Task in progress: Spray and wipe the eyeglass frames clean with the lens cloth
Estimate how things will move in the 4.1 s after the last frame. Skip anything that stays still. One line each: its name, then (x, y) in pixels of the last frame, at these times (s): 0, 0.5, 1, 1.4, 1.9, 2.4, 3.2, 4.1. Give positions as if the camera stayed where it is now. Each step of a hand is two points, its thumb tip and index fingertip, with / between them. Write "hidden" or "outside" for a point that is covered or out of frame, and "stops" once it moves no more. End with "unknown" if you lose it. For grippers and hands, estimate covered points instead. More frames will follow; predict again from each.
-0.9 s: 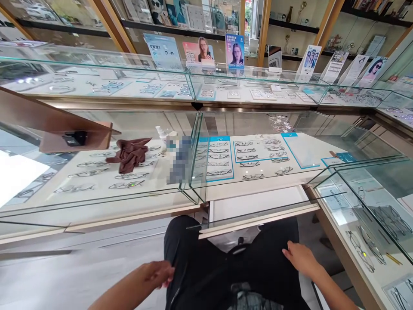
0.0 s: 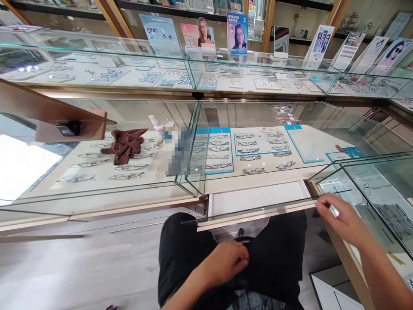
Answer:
bunch of dark-rimmed eyeglasses: (284, 160) (284, 160) (284, 160) (283, 162) (281, 159) (279, 160) (267, 176) (260, 121)
left hand: (243, 257)/(244, 262) (255, 212)/(252, 214) (258, 224)/(250, 226) (259, 228)/(250, 229) (256, 222)/(248, 222) (258, 224)/(249, 221) (211, 192)/(213, 194) (186, 159)/(187, 159)
right hand: (314, 200)/(320, 209) (300, 197)/(300, 200) (288, 184)/(290, 185) (284, 165)/(285, 162) (281, 162)/(281, 158) (280, 165)/(281, 161) (272, 174)/(268, 179) (265, 120)/(263, 123)

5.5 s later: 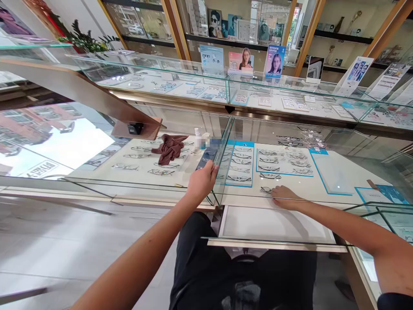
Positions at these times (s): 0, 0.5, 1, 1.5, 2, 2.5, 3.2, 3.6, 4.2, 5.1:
thin metal-rimmed eyeglasses: (301, 167) (301, 167) (298, 169) (297, 165) (294, 165) (249, 208) (283, 130) (280, 132) (284, 132) (287, 134)
left hand: (215, 166)/(213, 172) (211, 174)/(208, 179) (211, 174)/(210, 176) (210, 175)/(208, 175) (212, 174)/(211, 175) (212, 174)/(213, 176) (208, 175)/(208, 176) (209, 175)/(207, 177) (209, 176)/(207, 177) (211, 172)/(210, 174)
right hand: (271, 194)/(269, 186) (308, 176)/(306, 174) (302, 178)/(300, 173) (303, 172)/(300, 172) (296, 169)/(293, 170) (250, 203)/(248, 194) (288, 132)/(286, 133) (286, 134)/(283, 136) (287, 132)/(286, 131) (249, 186)/(247, 190)

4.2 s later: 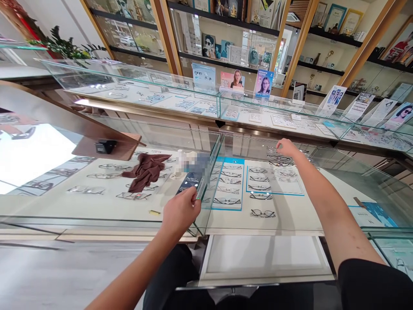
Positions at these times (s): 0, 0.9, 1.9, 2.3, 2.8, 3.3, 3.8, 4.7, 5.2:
light wire-rimmed eyeglasses: (288, 174) (288, 174) (288, 177) (251, 179) (217, 259) (261, 149) (274, 142) (278, 149) (278, 149)
left hand: (194, 200)/(191, 202) (196, 196)/(195, 198) (188, 199)/(184, 201) (194, 195)/(193, 194) (196, 191)/(197, 191) (197, 193)/(197, 193) (195, 197)/(196, 197) (201, 195)/(201, 195) (238, 251)/(231, 254)
right hand: (278, 150)/(277, 149) (239, 207)/(237, 212) (286, 178)/(286, 174) (243, 183)/(244, 172) (227, 276)/(224, 258) (272, 142)/(264, 152) (275, 137)/(276, 146) (241, 260)/(239, 263) unknown

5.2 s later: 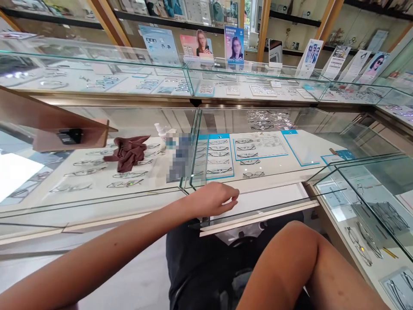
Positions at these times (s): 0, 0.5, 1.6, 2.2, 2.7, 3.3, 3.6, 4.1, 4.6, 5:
bunch of black-framed eyeglasses: (252, 169) hidden (253, 170) (252, 183) (251, 182) (256, 202) (266, 195) (238, 133) (236, 128) (235, 128)
left hand: (234, 199)/(229, 203) (251, 180)/(248, 176) (252, 175)/(250, 171) (247, 183)/(246, 187) (249, 186)/(245, 184) (254, 210)/(251, 209) (262, 202)/(257, 202) (239, 136)/(235, 136) (240, 132)/(236, 130) (237, 130)/(234, 129)

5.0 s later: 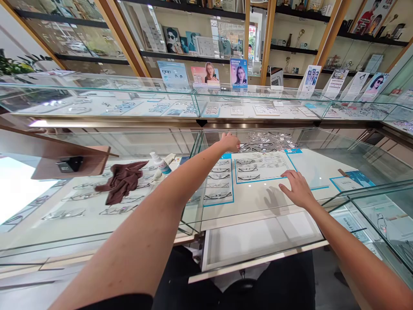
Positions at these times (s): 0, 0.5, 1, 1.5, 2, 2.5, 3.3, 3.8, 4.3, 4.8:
bunch of dark half-rim eyeglasses: (248, 170) (248, 170) (248, 170) (248, 170) (249, 172) (250, 169) (252, 169) (251, 170) (258, 189) (255, 245)
left hand: (240, 152)/(237, 149) (269, 236)/(271, 238) (265, 197)/(265, 198) (269, 193)/(268, 193) (247, 181)/(245, 171) (251, 178)/(249, 172) (249, 176)/(249, 173) (250, 174)/(249, 172) (254, 191)/(253, 192) (246, 232)/(246, 224)

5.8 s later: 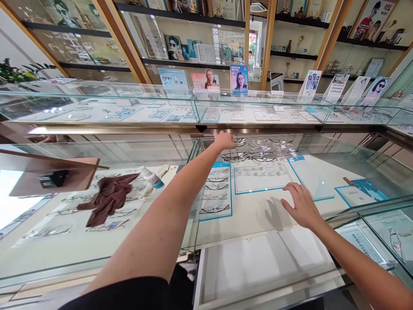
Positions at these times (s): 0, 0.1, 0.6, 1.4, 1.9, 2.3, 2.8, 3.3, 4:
bunch of slim dark eyeglasses: (214, 204) (214, 204) (214, 204) (214, 204) (214, 204) (214, 204) (221, 201) (224, 198) (228, 199)
left hand: (235, 146)/(230, 145) (234, 147)/(230, 146) (237, 148)/(232, 149) (236, 140)/(230, 147) (235, 139)/(237, 141) (240, 255)/(239, 269) (219, 206)/(220, 195) (223, 201)/(221, 189) (227, 202)/(224, 196)

